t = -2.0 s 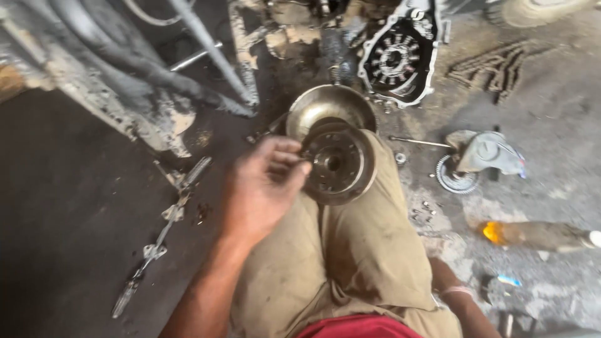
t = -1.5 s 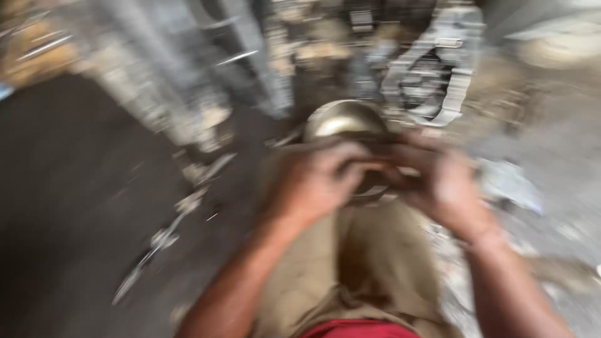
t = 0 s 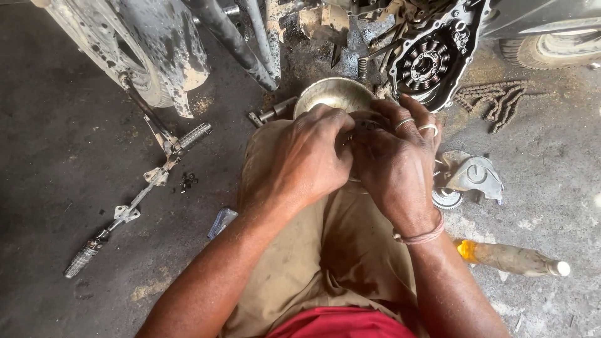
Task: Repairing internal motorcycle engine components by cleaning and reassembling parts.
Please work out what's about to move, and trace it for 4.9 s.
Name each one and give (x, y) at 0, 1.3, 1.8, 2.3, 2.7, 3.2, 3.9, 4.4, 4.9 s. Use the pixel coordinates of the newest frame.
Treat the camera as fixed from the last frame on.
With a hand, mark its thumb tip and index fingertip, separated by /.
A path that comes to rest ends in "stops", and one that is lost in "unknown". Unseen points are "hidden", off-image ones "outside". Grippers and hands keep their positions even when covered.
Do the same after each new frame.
round metal flywheel rotor: (357, 146) hidden hidden (486, 126) (381, 156) (379, 156) (375, 115) (325, 133) (364, 158)
right hand: (357, 145)/(356, 125) outside outside outside (417, 158)/(411, 139) (437, 156)/(438, 146) (420, 168)/(414, 151) (373, 184)/(375, 173) (447, 196)/(447, 181)

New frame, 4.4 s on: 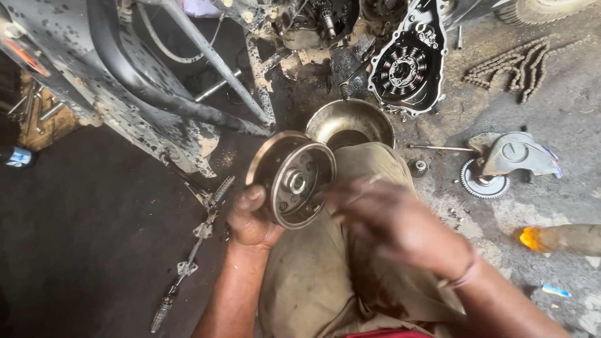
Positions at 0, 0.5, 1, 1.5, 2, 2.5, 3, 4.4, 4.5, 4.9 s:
round metal flywheel rotor: (293, 180) (341, 188) (337, 183) (337, 183) (337, 183) (337, 183) (337, 183) (342, 176) stops
small metal spring: hidden (410, 194) (345, 199) (343, 205) (340, 206) (342, 207) (343, 206) hidden hidden hidden
left hand: (259, 189)/(287, 152) (353, 236)/(331, 130) (334, 210)/(330, 184) (338, 214)/(338, 195) (347, 218)/(335, 208) (348, 219)/(338, 210) (344, 216)/(341, 212) (332, 186)/(339, 129) (326, 183)/(338, 129) (326, 177)/(336, 134)
right hand: (344, 215)/(341, 205) (423, 206)/(418, 192) (362, 205)/(358, 188) (358, 219)/(356, 200) (361, 214)/(357, 197) (363, 216)/(356, 198) (362, 223)/(352, 199) (345, 167)/(329, 157) (345, 166)/(329, 160) (346, 166)/(335, 159)

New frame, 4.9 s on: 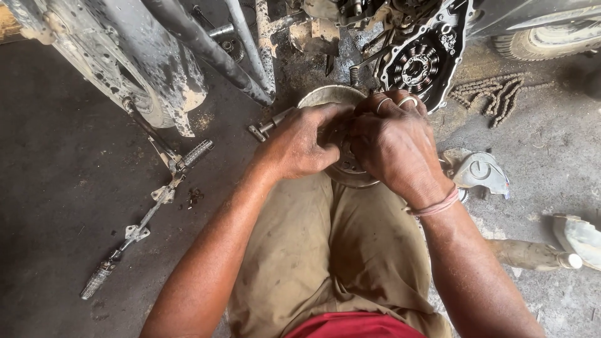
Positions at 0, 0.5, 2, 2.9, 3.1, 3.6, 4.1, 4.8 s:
left hand: (333, 149)/(351, 106) (333, 146)/(350, 109) (332, 143)/(349, 112) (345, 140)/(344, 111) (339, 139)/(342, 116) (326, 132)/(340, 115) stops
right hand: (358, 141)/(348, 131) (356, 141)/(345, 133) (355, 136)/(351, 121) (359, 128)/(351, 127) (357, 126)/(344, 127) (361, 144)/(343, 131) (356, 145)/(343, 130) (351, 138)/(352, 131)

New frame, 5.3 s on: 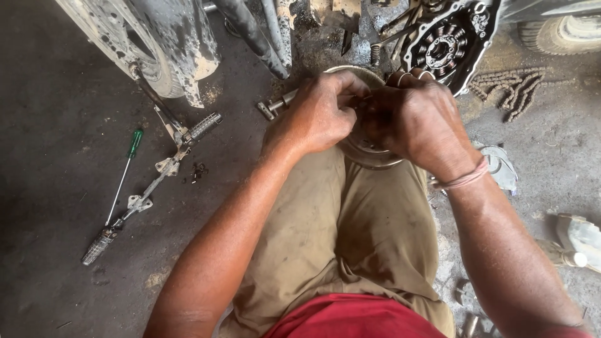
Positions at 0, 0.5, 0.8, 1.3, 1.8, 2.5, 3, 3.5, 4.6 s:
round metal flywheel rotor: (366, 130) (377, 125) (381, 132) (387, 136) (380, 134) (374, 134) (374, 135) (374, 132) (371, 131)
long red-handled screwdriver: hidden hidden (405, 232) (405, 232) (600, 254) (472, 230) (484, 219) (475, 219) (459, 220)
left hand: (346, 112)/(365, 94) (360, 118)/(363, 96) (368, 127)/(368, 110) (380, 126)/(386, 100) (362, 165)/(380, 95) (356, 167)/(379, 94) (356, 170)/(382, 94) (358, 168)/(384, 92) (353, 167)/(374, 93)
right hand: (368, 124)/(362, 102) (472, 101)/(475, 94) (426, 257)/(431, 265) (401, 259)/(403, 259) (476, 180)/(486, 179) (394, 155)/(406, 155) (403, 154)/(409, 157) (443, 142)/(428, 124) (395, 145)/(405, 145)

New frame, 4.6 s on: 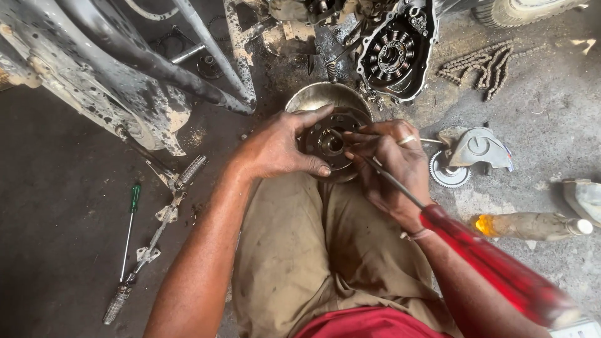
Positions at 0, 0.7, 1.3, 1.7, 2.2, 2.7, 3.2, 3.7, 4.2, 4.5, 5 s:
round metal flywheel rotor: (335, 143) (336, 145) (340, 146) (281, 142) (301, 145) (341, 141) (334, 141) (339, 148) (340, 143) (344, 146) (335, 148)
long red-handled screwdriver: (427, 212) (463, 86) (545, 170) hidden hidden hidden hidden hidden hidden hidden hidden
left hand: (326, 180)/(331, 107) (327, 159)/(324, 111) (346, 193)/(326, 105) (271, 170)/(279, 100) (316, 187)/(285, 91) (342, 176)/(324, 93) (318, 137)/(325, 106) (322, 149)/(333, 127) (334, 142)/(330, 116) (332, 145)/(325, 115) (326, 133)/(321, 117)
right hand: (354, 154)/(361, 153) (356, 134)/(367, 131) (461, 171)/(461, 171) (396, 242)/(394, 237) (355, 153)/(342, 136) (346, 137)/(342, 123) (332, 134)/(324, 123) (341, 139)/(332, 131) (341, 134)/(330, 122) (364, 122)/(351, 116) (430, 206)/(430, 209)

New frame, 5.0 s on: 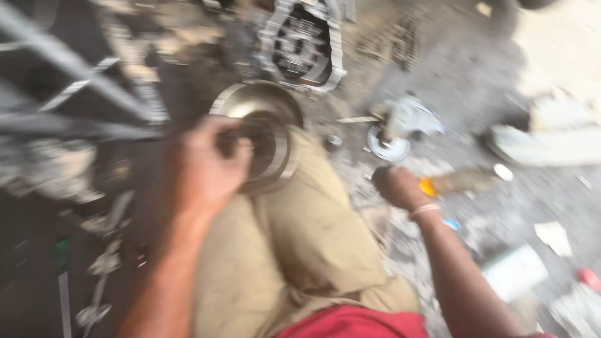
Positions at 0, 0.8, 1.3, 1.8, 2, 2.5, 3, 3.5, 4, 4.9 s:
long red-handled screwdriver: hidden (353, 188) (423, 199) (340, 250) (332, 253) (321, 253) (330, 239) (334, 246) (321, 234) (352, 242)
left hand: (246, 140)/(237, 124) (289, 207)/(261, 111) (252, 175)/(246, 124) (248, 168)/(242, 124) (248, 168)/(242, 123) (248, 168)/(245, 122) (249, 168)/(246, 124) (314, 234)/(300, 187) (376, 305)/(367, 265) (246, 168)/(231, 137)
right hand: (379, 178)/(380, 181) (373, 213)/(374, 216) (340, 185)/(337, 180) (281, 194)/(272, 180) (280, 195)/(271, 177) (278, 196)/(270, 176) (275, 185)/(270, 167) (286, 202)/(277, 184) (275, 199)/(268, 181) (279, 184)/(278, 173)

